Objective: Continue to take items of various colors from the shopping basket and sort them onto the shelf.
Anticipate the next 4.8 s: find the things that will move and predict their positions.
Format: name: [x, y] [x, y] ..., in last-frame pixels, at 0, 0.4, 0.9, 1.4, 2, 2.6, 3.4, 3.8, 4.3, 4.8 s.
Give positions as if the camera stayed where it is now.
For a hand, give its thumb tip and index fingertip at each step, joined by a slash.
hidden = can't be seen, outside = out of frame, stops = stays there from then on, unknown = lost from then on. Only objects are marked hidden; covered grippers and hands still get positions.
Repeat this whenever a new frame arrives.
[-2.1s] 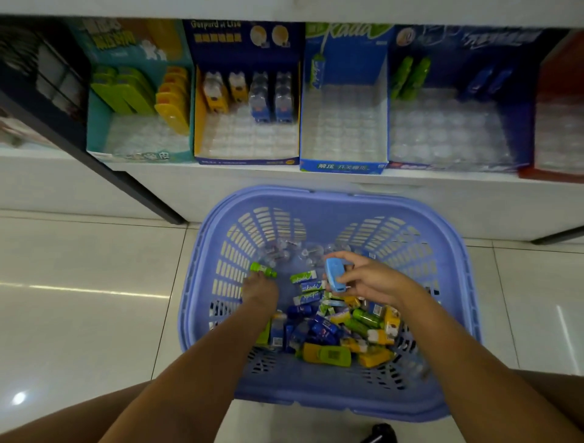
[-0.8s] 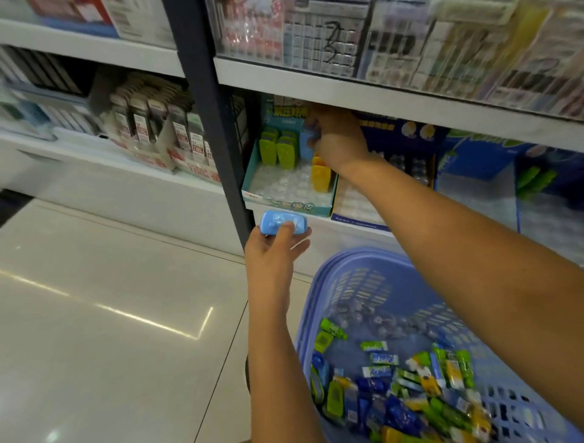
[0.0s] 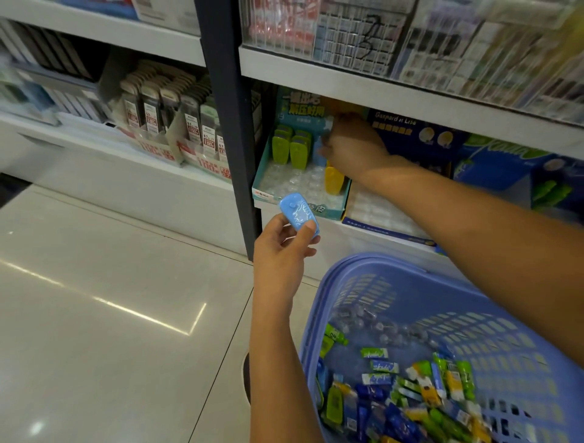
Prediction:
light blue flat eraser case: [298, 213] [299, 191] [317, 161] [318, 157] stops
lime green flat eraser case: outside outside outside outside outside outside [440, 302] [389, 225] [299, 155] [297, 159]
lime green flat eraser case: [327, 345] [327, 345] [327, 345] [327, 345] [327, 345] [345, 330] [380, 301] [353, 257] [297, 236] [289, 231]
left hand: [311, 220]/[308, 210] [306, 202]/[301, 189] [321, 209]/[310, 190] [321, 208]/[309, 188] [333, 245]/[331, 264] [335, 350]/[328, 343] [379, 297]/[391, 300] [355, 239]/[362, 257] [302, 236]/[301, 229] [293, 232]/[292, 221]
right hand: [325, 144]/[332, 137] [294, 179]/[283, 169] [325, 147]/[325, 136] [326, 151]/[325, 142] [339, 162]/[339, 167] outside/[406, 433] [452, 293]/[423, 292] [392, 230]/[385, 204] [301, 159]/[296, 137] [296, 150]/[301, 138]

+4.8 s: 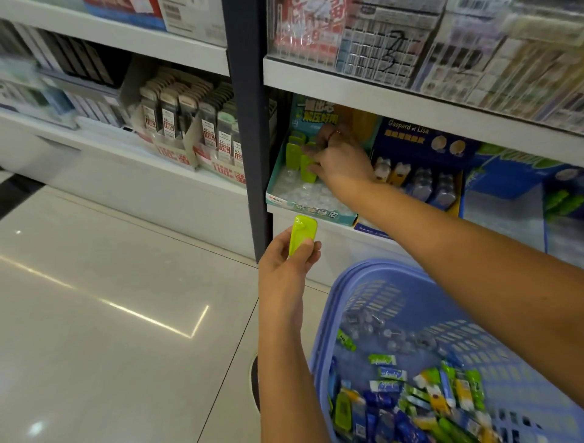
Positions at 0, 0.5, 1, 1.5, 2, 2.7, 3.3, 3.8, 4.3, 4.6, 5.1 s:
lime green flat eraser case: [303, 236] [299, 199] [290, 158] stops
lime green flat eraser case: [343, 411] [343, 411] [343, 411] [343, 411] [343, 411] [353, 412] [362, 412] [385, 341] [345, 259] [316, 256] [314, 254]
yellow flat eraser case: outside outside outside outside outside outside outside [406, 440] [403, 262] [356, 190] [351, 186]
left hand: [308, 238]/[307, 227] [303, 200]/[296, 185] [304, 215]/[288, 190] [307, 216]/[289, 192] [308, 219]/[287, 191] [354, 394]/[345, 392] [366, 410]/[358, 403] [402, 336]/[400, 346] [345, 244]/[359, 252] [317, 246]/[328, 242] [317, 246]/[327, 241]
right hand: [309, 156]/[314, 144] [302, 195]/[294, 178] [293, 155]/[291, 141] [304, 147]/[297, 138] [299, 145]/[293, 132] [478, 428]/[476, 441] [447, 423]/[439, 412] [419, 442]/[408, 431] [400, 259]/[405, 240] [355, 191]/[353, 170] [331, 209]/[343, 202]

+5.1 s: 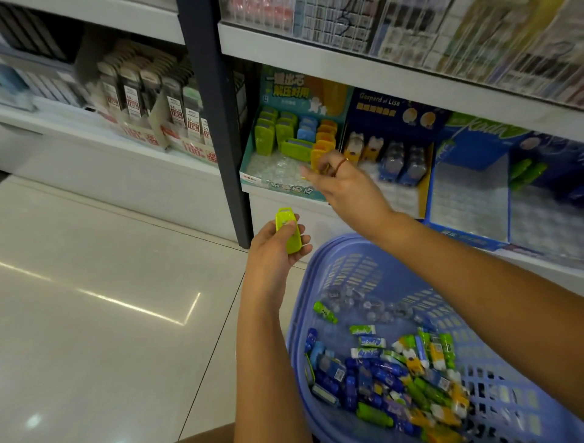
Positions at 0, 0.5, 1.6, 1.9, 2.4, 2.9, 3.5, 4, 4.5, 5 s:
lime green flat eraser case: [297, 150] [297, 150] [289, 155] [290, 131] [281, 144] stops
lime green flat eraser case: [288, 230] [289, 230] [278, 228] [270, 227] [270, 228] [272, 225] [268, 194] [264, 139] [263, 143] [261, 145]
left hand: [291, 222]/[300, 217] [294, 221]/[303, 216] [283, 219]/[292, 212] [275, 217]/[283, 209] [274, 219]/[282, 210] [280, 225]/[284, 213] [269, 188]/[279, 185] [276, 193]/[264, 170] stops
right hand: [304, 186]/[316, 178] [329, 166]/[321, 151] [317, 144]/[313, 135] [297, 127]/[296, 113] [286, 147]/[280, 131] [282, 124]/[292, 121] [280, 211]/[265, 180] [262, 134]/[264, 123] stops

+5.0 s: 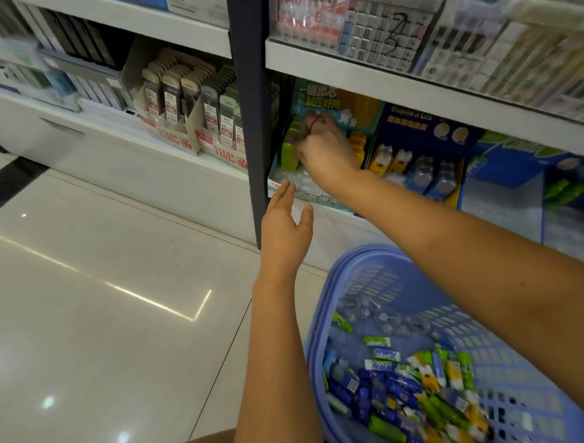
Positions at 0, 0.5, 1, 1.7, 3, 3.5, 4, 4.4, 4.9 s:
green mini soda bottle: [342, 322] [342, 322] [352, 327] [366, 336] outside outside outside outside outside
blue mini Pepsi bottle: hidden hidden hidden [395, 386] outside outside hidden hidden hidden
left hand: [307, 204]/[290, 180] [380, 283]/[373, 296] [355, 318]/[347, 319] [371, 344]/[372, 345] outside outside outside outside outside/[580, 252]
right hand: [291, 139]/[295, 135] [413, 315]/[412, 307] [425, 350]/[418, 348] [399, 394]/[397, 375] outside outside outside outside outside

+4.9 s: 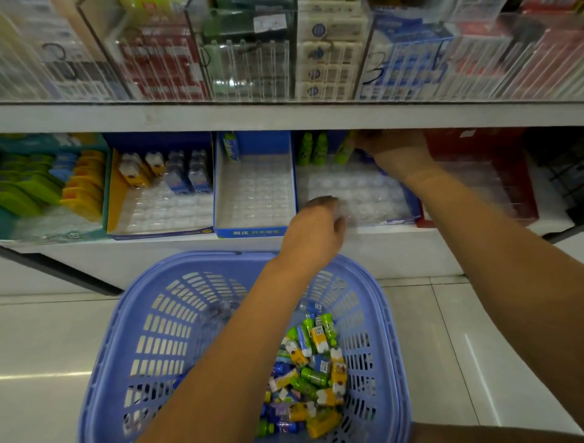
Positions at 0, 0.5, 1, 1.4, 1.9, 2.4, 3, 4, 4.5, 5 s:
blue mini Pepsi bottle: hidden hidden hidden hidden [271, 353] [293, 279] [352, 221] [369, 148] hidden hidden
blue mini Pepsi bottle: hidden hidden hidden hidden hidden [262, 327] [315, 202] [332, 200] [338, 195] [377, 158]
left hand: [340, 211]/[336, 196] [341, 230]/[335, 193] [252, 336]/[256, 341] [229, 383]/[231, 379] [240, 381]/[237, 372] [261, 344]/[248, 352] [328, 212]/[337, 218] [345, 211]/[344, 218] [350, 210]/[341, 208] [365, 232]/[352, 202]
right hand: [350, 136]/[354, 133] [335, 142]/[341, 138] [292, 317]/[303, 308] [282, 367]/[273, 349] [273, 356]/[271, 344] [303, 292]/[295, 275] [355, 226]/[356, 198] [354, 148]/[351, 139] [342, 149]/[347, 148] [377, 151]/[379, 146]

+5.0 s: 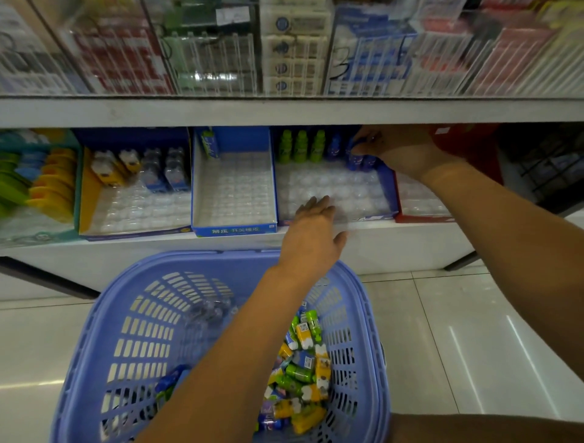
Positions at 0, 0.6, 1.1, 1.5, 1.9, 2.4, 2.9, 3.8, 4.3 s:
green mini soda bottle: hidden hidden hidden hidden [276, 363] [282, 286] [308, 219] [298, 181] [305, 173]
green mini soda bottle: hidden hidden hidden hidden [243, 340] [242, 297] [273, 248] [275, 211] [276, 192]
left hand: [345, 228]/[332, 198] [329, 226]/[326, 203] [274, 384]/[275, 371] [284, 386]/[282, 367] [249, 339]/[237, 339] [267, 277]/[269, 292] [290, 225]/[299, 240] [286, 197]/[280, 182] [300, 190]/[294, 180]
right hand: [355, 147]/[358, 142] [350, 150]/[358, 137] [305, 354]/[304, 362] [300, 359]/[297, 355] [274, 365]/[286, 365] [277, 267]/[270, 281] [323, 203]/[314, 203] [314, 163]/[310, 161] [316, 154]/[316, 158]

